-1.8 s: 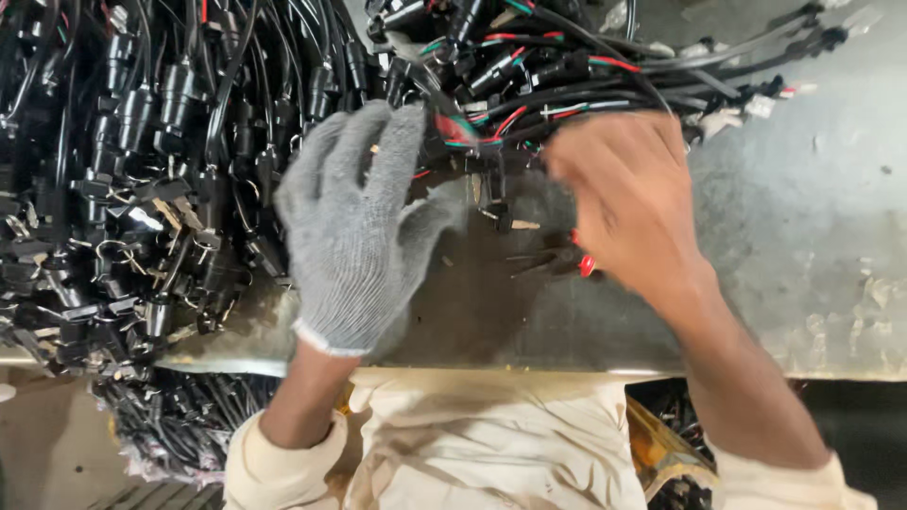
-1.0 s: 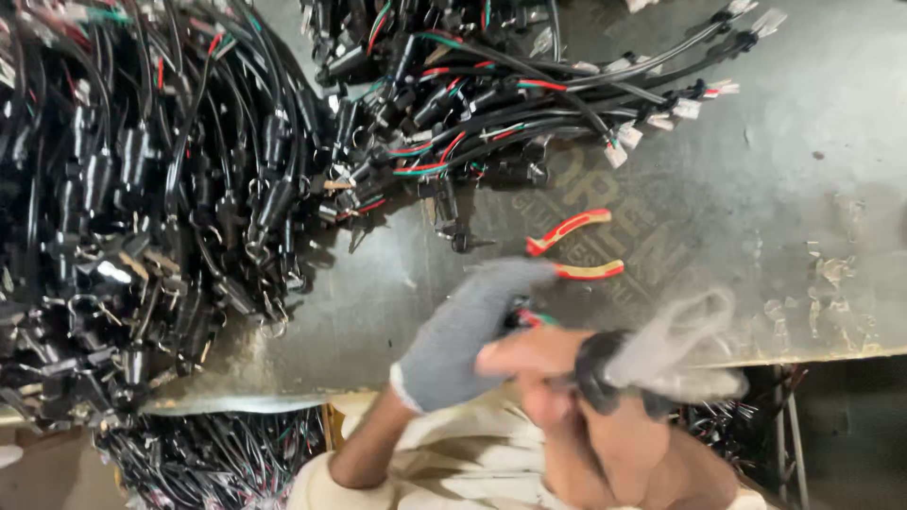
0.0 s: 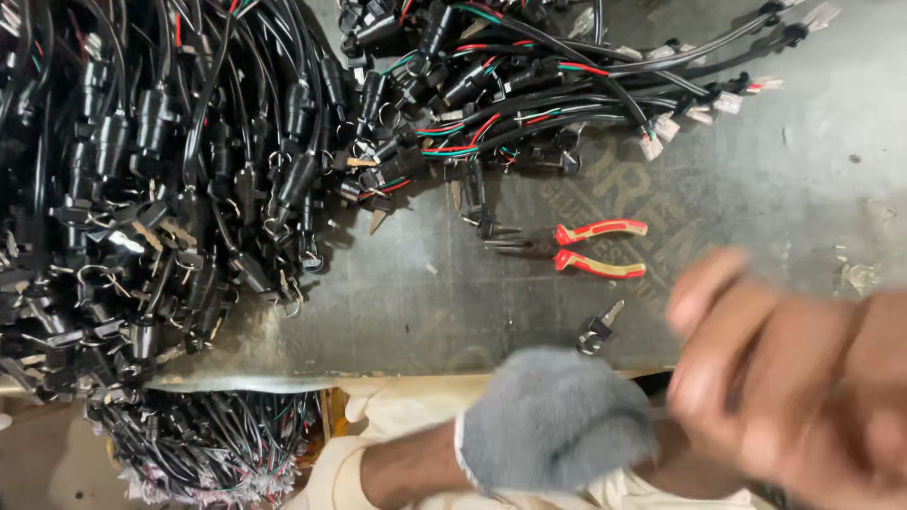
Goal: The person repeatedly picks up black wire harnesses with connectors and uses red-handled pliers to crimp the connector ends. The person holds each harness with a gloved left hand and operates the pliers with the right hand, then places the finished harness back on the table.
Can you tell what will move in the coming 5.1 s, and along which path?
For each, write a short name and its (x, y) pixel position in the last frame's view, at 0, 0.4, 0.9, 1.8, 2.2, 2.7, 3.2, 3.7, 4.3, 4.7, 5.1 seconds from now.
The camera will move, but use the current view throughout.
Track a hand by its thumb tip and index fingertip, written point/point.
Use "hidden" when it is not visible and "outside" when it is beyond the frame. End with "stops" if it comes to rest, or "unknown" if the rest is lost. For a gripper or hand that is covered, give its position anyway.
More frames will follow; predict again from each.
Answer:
red-handled pliers: (567, 248) (567, 248) (567, 248) (567, 248) (567, 248) (567, 248) (582, 260) (549, 306) (549, 306) (562, 316) (555, 324)
black wire harness with key switch: (655, 414) (484, 256) (429, 317) (504, 249) (472, 294) (515, 246) (523, 273) (550, 296) (530, 268) (538, 266) (550, 287)
left hand: (648, 442)/(642, 396) (470, 296)/(486, 262) (508, 328)/(493, 291) (546, 324)/(528, 266) (541, 371)/(542, 315) (516, 313)/(520, 263) (493, 332)/(506, 300) (484, 352)/(491, 316) (524, 346)/(484, 267) (515, 334)/(491, 266) (514, 360)/(508, 274)
right hand: outside/(779, 390) (512, 295)/(507, 241) (530, 321)/(533, 269) (555, 315)/(540, 306) (543, 358)/(537, 338) (539, 307)/(538, 273) (562, 289)/(587, 251) (549, 316)/(539, 280) (533, 325)/(542, 284) (553, 320)/(564, 299) (530, 323)/(547, 294)

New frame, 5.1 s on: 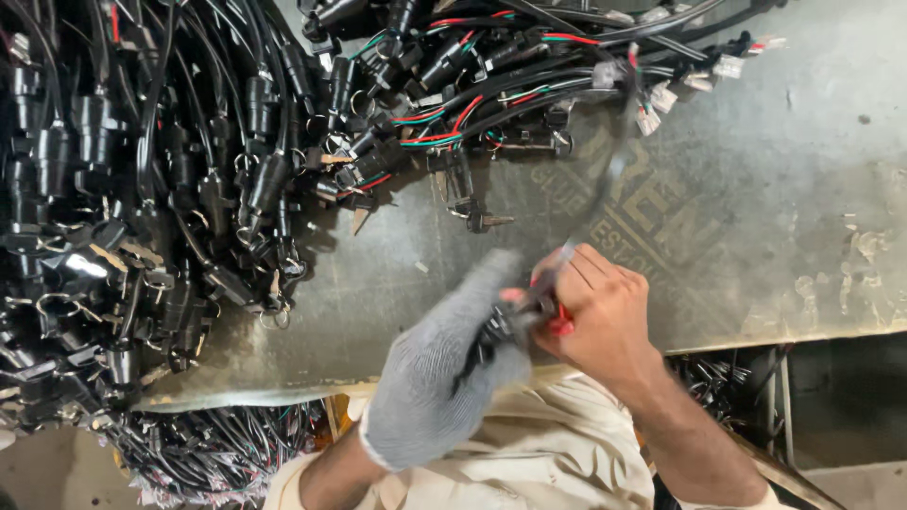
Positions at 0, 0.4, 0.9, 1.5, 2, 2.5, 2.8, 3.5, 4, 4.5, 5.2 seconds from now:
red-handled pliers: (553, 312) (551, 310) (582, 221) stops
black wire harness with key switch: (546, 283) (557, 306) (147, 196) (96, 130) stops
black wire harness with key switch: (465, 135) (465, 135) (465, 135) (554, 244) (462, 426) (456, 336) (568, 367) (449, 277) (414, 317) (417, 291) (440, 265)
left hand: (513, 357)/(500, 268) (519, 357)/(509, 267) (217, 243)/(155, 166) (506, 329)/(514, 283) (523, 331)/(519, 296) (440, 343)/(455, 326) (641, 435)/(643, 407) (486, 302)/(493, 267) (503, 328)/(455, 258) (497, 316)/(460, 254) (499, 299)/(482, 242)
right hand: (527, 312)/(543, 282) (523, 316)/(536, 284) (524, 247)/(560, 170) (568, 223)/(568, 211) (460, 442)/(429, 395) (484, 367)/(484, 314) (788, 456)/(684, 443) (499, 311)/(480, 272) (529, 326)/(509, 275) (505, 319)/(499, 271) (514, 313)/(502, 304)

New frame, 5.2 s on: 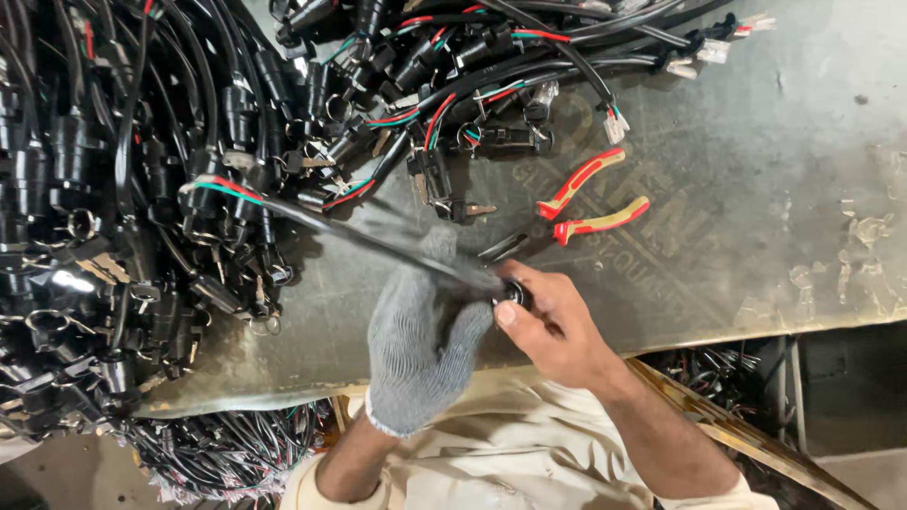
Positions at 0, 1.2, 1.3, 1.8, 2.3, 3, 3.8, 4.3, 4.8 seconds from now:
red-handled pliers: (563, 220) (563, 220) (563, 220) (634, 266) (546, 293) (534, 306) (540, 314) (521, 291) (561, 223)
black wire harness with key switch: (425, 265) (417, 228) (390, 230) (539, 263) (532, 267) (514, 265) (535, 266) (519, 238) (188, 160)
left hand: (482, 299)/(462, 242) (462, 284)/(463, 233) (432, 277)/(441, 241) (532, 336)/(505, 276) (514, 344)/(462, 228) (512, 343)/(463, 267) (508, 351)/(484, 265) (485, 318)/(452, 246) (286, 213)/(177, 147)
right hand: (501, 311)/(491, 301) (480, 353)/(489, 253) (498, 328)/(505, 221) (573, 259)/(576, 222) (510, 291)/(538, 268) (526, 316)/(521, 276) (528, 324)/(533, 287) (523, 299)/(525, 269) (491, 102)/(468, 65)

